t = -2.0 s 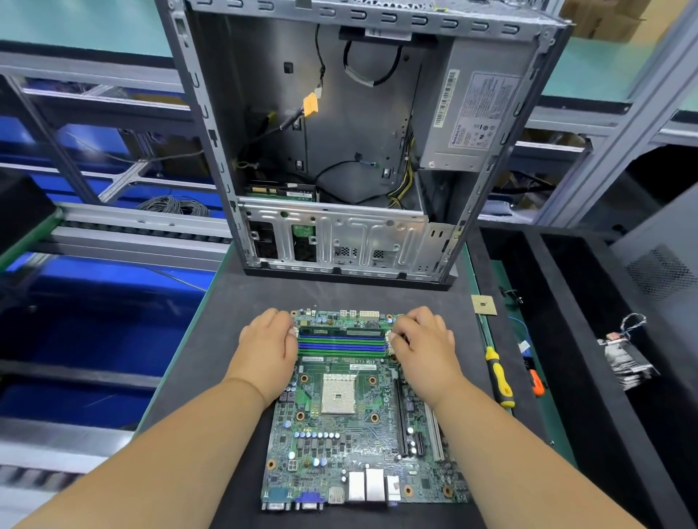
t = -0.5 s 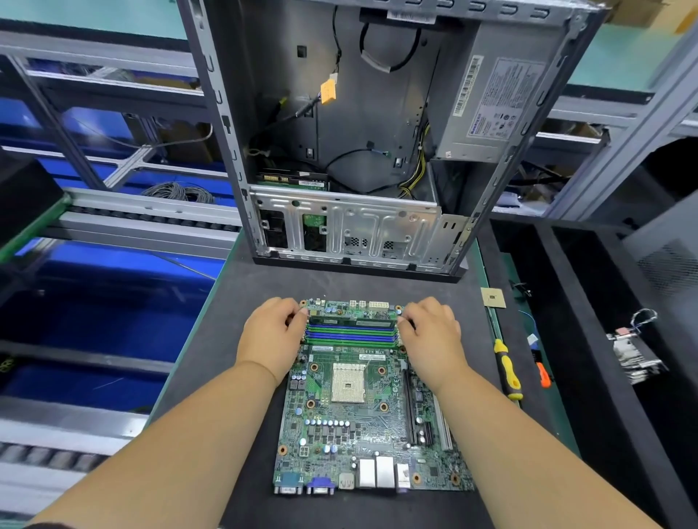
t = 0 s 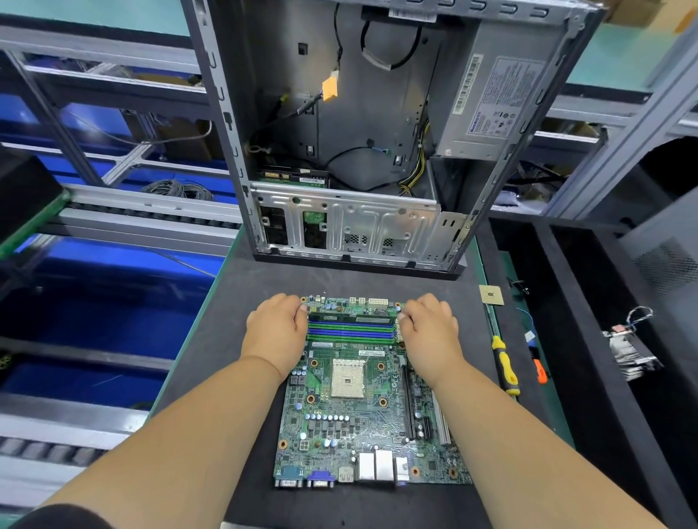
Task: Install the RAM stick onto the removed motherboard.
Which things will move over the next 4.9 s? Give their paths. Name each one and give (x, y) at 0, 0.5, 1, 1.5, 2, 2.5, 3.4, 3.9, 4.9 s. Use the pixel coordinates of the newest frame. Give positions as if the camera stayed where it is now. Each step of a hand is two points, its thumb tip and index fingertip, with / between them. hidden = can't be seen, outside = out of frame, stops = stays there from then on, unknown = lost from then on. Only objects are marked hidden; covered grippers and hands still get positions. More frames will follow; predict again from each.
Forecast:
green RAM stick: (351, 319) (351, 319) (349, 318) (348, 317) (356, 300) (478, 276) (483, 257) stops
left hand: (297, 305)/(295, 322) (297, 304)/(297, 320) (292, 307)/(292, 323) (317, 322)/(318, 307) (320, 294)/(323, 294) (406, 281)/(414, 285) (399, 290)/(412, 291) (392, 297)/(406, 300) (313, 345)/(308, 307)
right hand: (404, 311)/(403, 323) (406, 313)/(410, 320) (383, 318)/(380, 314) (375, 319)/(375, 305) (383, 299)/(381, 294) (488, 290)/(489, 291) (484, 261)/(492, 261) (495, 260)/(494, 256) (400, 333)/(400, 318)

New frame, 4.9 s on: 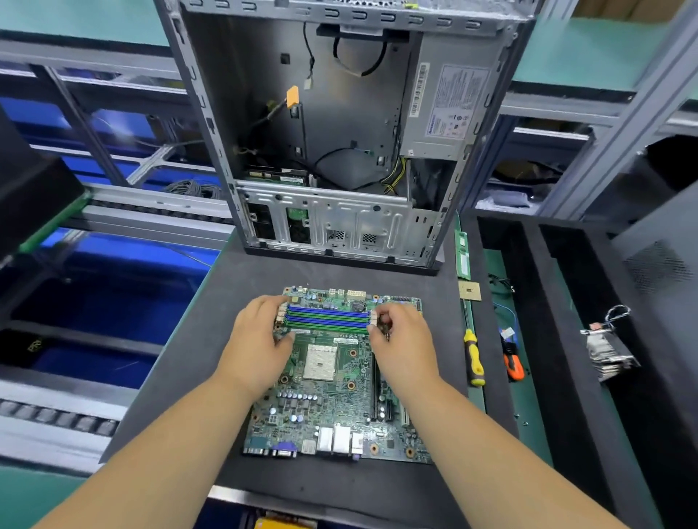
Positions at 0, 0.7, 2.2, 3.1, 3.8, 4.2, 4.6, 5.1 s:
left hand: (290, 331)/(287, 296) (287, 335)/(282, 307) (285, 337)/(283, 310) (285, 336)/(280, 317) (286, 336)/(278, 325) (285, 336)/(278, 324) (284, 336)/(280, 330) (275, 335)/(274, 341)
right hand: (372, 323)/(374, 309) (370, 333)/(379, 308) (374, 336)/(376, 318) (375, 338)/(379, 326) (374, 337)/(380, 329) (374, 337)/(379, 333) (373, 339)/(375, 333) (346, 333)/(348, 338)

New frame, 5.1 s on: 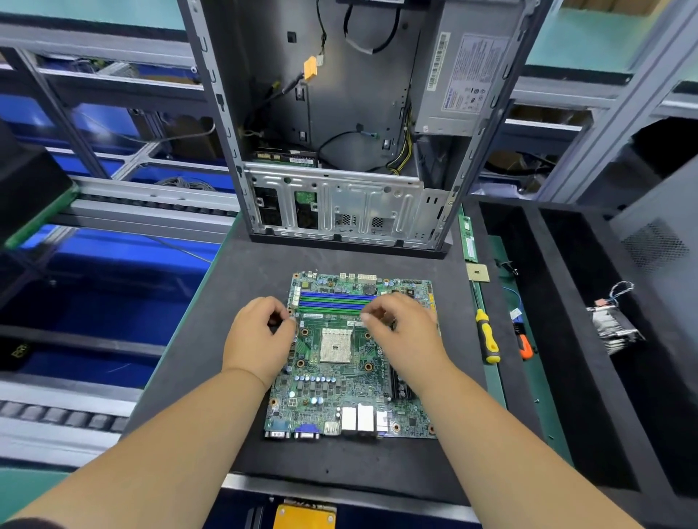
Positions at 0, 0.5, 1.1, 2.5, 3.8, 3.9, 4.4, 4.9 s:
green motherboard: (358, 354) (358, 354) (358, 354) (360, 350) (615, 322) (661, 320) outside outside
left hand: (288, 320)/(288, 325) (280, 316)/(287, 324) (281, 315)/(288, 323) (289, 328)/(289, 327) (509, 297)/(509, 288) (546, 291)/(542, 284) (603, 311)/(601, 304) (632, 347)/(609, 299)
right hand: (363, 314)/(365, 319) (349, 358)/(356, 356) (340, 361)/(354, 354) (432, 340)/(447, 330) outside/(696, 314) outside outside outside

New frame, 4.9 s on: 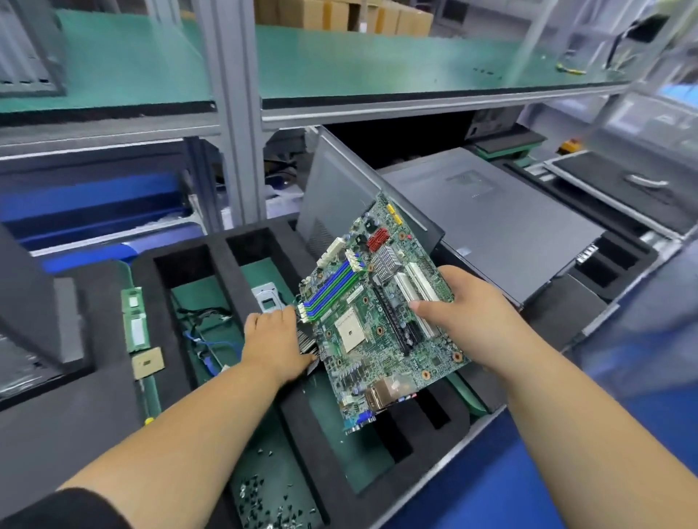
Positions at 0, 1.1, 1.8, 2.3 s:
green motherboard: (380, 316) (357, 315) (338, 352) (348, 355)
metal heatsink with wire: (306, 341) (283, 293) (276, 299) (276, 299)
left hand: (318, 355)/(292, 316) (279, 312)/(269, 262) (244, 344)/(231, 305) (214, 397)/(204, 358)
right hand: (414, 295)/(437, 255) (381, 306)/(402, 286) (356, 340)/(372, 318) (365, 330)/(381, 316)

